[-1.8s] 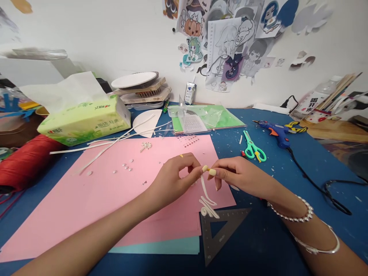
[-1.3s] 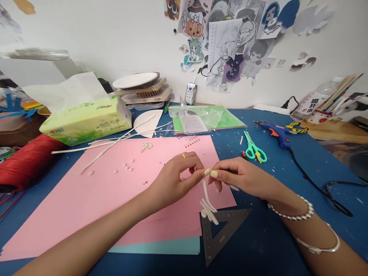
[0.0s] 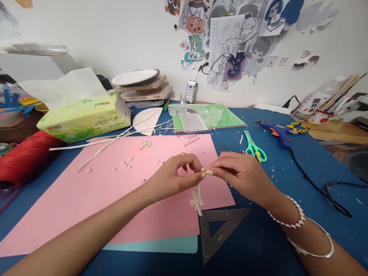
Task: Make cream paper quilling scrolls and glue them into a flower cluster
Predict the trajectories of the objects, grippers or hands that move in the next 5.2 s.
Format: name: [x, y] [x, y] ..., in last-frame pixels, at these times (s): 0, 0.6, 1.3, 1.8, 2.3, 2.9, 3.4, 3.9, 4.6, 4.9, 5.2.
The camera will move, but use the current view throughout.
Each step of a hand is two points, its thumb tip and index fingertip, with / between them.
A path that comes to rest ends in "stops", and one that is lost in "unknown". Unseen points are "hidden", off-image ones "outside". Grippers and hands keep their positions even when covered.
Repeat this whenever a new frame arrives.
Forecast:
cream paper quilling scroll strip: [197, 199] [194, 187] [193, 189] [195, 190] [192, 183] [198, 177] [204, 172] [203, 168] [199, 159] [199, 158] [203, 166]
yellow tweezers: [208, 170] [205, 169] [211, 172] [209, 169] [212, 169] [218, 183] [229, 179] [221, 168] [218, 160] [218, 161] [219, 167]
left hand: [205, 174]/[200, 179] [202, 169]/[197, 175] [205, 176]/[201, 180] [205, 174]/[199, 176] [202, 169]/[202, 172] [205, 200]/[214, 182] [206, 182]/[209, 189] [208, 177]/[208, 190] [202, 166]/[201, 181] [202, 167]/[201, 180] [209, 176]/[210, 187]
right hand: [210, 171]/[211, 176] [209, 168]/[207, 181] [213, 173]/[211, 186] [214, 172]/[207, 172] [214, 167]/[204, 178] [217, 183]/[218, 198] [230, 179]/[227, 195] [220, 173]/[222, 179] [216, 165]/[209, 165] [218, 165]/[208, 169] [214, 175]/[213, 174]

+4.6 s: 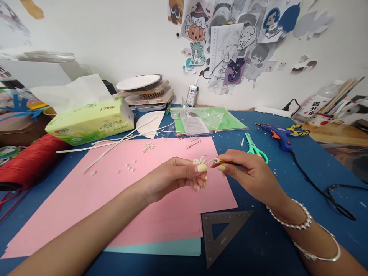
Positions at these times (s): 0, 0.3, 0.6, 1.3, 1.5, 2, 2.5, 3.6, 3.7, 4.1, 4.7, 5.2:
cream paper quilling scroll strip: [202, 161] [202, 161] [206, 168] [205, 163] [205, 163] [206, 173] [208, 183] [206, 180] [206, 179] [207, 185] [207, 185] [210, 180]
yellow tweezers: [221, 162] [221, 163] [222, 169] [220, 168] [218, 170] [218, 177] [219, 179] [216, 177] [216, 177] [216, 185] [215, 184] [216, 178]
left hand: [206, 168]/[205, 182] [205, 169]/[204, 182] [212, 178]/[213, 189] [209, 171]/[211, 185] [208, 172]/[211, 185] [213, 183]/[214, 195] [216, 202]/[218, 212] [215, 193]/[217, 205] [214, 193]/[216, 205] [215, 200]/[216, 212] [216, 200]/[217, 212] [219, 192]/[221, 207]
right hand: [219, 167]/[212, 167] [221, 167]/[211, 171] [217, 176]/[216, 176] [215, 175]/[211, 172] [218, 172]/[213, 182] [215, 180]/[213, 182] [213, 188]/[214, 187] [215, 178]/[212, 178] [214, 178]/[206, 174] [216, 183]/[209, 184] [214, 184]/[210, 185] [212, 177]/[203, 172]

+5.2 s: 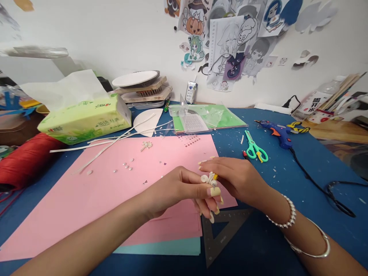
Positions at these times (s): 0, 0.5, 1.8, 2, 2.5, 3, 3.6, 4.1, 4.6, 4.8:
cream paper quilling scroll strip: [209, 179] [211, 182] [209, 177] [211, 183] [213, 188] [215, 199] [215, 191] [216, 194] stops
yellow tweezers: [216, 177] [216, 178] [215, 173] [218, 179] [223, 183] [225, 189] [227, 184] stops
left hand: [219, 192]/[221, 207] [221, 195]/[225, 208] [220, 191]/[223, 202] [221, 196]/[227, 207] [221, 206]/[230, 214] [225, 217]/[233, 225] [221, 206]/[230, 211] [221, 210]/[231, 218] [221, 209]/[230, 216] [220, 212]/[231, 219]
right hand: [211, 176]/[202, 171] [212, 175]/[206, 177] [210, 170]/[204, 165] [211, 177]/[206, 169] [210, 182]/[202, 174] [210, 184]/[206, 175] [215, 175]/[208, 170] [216, 173]/[210, 171] [214, 173]/[209, 171] [216, 176]/[211, 176]

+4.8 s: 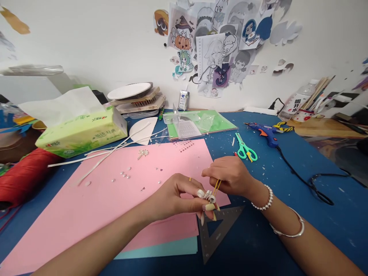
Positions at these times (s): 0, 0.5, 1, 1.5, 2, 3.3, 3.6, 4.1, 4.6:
cream paper quilling scroll strip: [207, 195] [205, 185] [208, 194] [211, 187] [210, 187] [208, 182] [205, 180] [200, 172] [202, 174]
yellow tweezers: [218, 184] [229, 169] [226, 180] [229, 177] [227, 180] [230, 165] [222, 169] [220, 154] [213, 166]
left hand: [211, 209]/[220, 214] [213, 196]/[215, 205] [212, 199]/[216, 216] [210, 197]/[214, 209] [211, 199]/[212, 209] [207, 176]/[214, 189] [209, 187]/[214, 189] [206, 178]/[205, 192] [206, 179]/[209, 192]
right hand: [208, 177]/[204, 178] [215, 187]/[201, 170] [214, 207]/[199, 191] [214, 201]/[201, 186] [211, 199]/[199, 188] [211, 176]/[209, 177] [207, 177]/[206, 179] [223, 154]/[208, 160] [213, 164]/[213, 172]

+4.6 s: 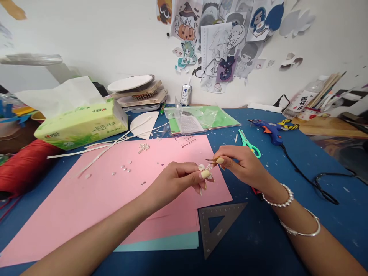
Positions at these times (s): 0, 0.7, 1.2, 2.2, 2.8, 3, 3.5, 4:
cream paper quilling scroll strip: [205, 169] [209, 176] [215, 190] [218, 204] [205, 170] [203, 166] [205, 169] [205, 170]
yellow tweezers: [216, 161] [219, 171] [224, 186] [226, 198] [217, 164] [223, 159] [215, 167] [213, 168]
left hand: [209, 173]/[211, 187] [212, 182]/[214, 197] [217, 195]/[218, 212] [221, 207]/[222, 223] [208, 176]/[212, 191] [206, 170]/[207, 190] [208, 173]/[208, 192] [208, 174]/[209, 192]
right hand: [217, 158]/[215, 167] [219, 166]/[217, 176] [221, 178]/[225, 191] [222, 192]/[230, 205] [219, 161]/[216, 171] [223, 159]/[221, 166] [216, 172]/[216, 172] [217, 169]/[216, 172]

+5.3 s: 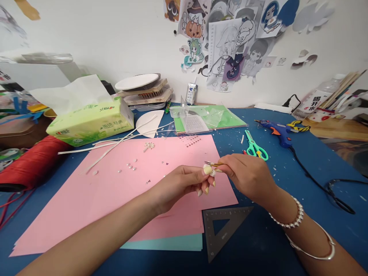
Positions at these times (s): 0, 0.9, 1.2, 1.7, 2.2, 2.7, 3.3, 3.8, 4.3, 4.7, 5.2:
cream paper quilling scroll strip: [209, 168] [207, 165] [208, 166] [211, 174] [217, 188] [219, 192] [222, 205] [224, 208] [216, 182] [214, 179] [224, 186]
yellow tweezers: [216, 164] [216, 162] [217, 163] [227, 163] [226, 181] [227, 189] [231, 201] [233, 204] [245, 160] [235, 171] [239, 167]
left hand: [211, 169]/[214, 186] [209, 166]/[212, 183] [210, 170]/[214, 184] [216, 182]/[217, 197] [222, 200]/[225, 214] [219, 201]/[221, 217] [221, 207]/[230, 227] [228, 212]/[233, 230] [220, 187]/[219, 203] [220, 185]/[217, 202] [228, 208]/[224, 203]
right hand: [218, 167]/[219, 168] [220, 165]/[222, 166] [218, 168]/[223, 167] [230, 164]/[221, 170] [227, 176]/[222, 188] [228, 181]/[226, 195] [229, 191]/[228, 208] [228, 196]/[232, 214] [239, 172]/[219, 156] [221, 181]/[212, 180] [228, 182]/[215, 179]

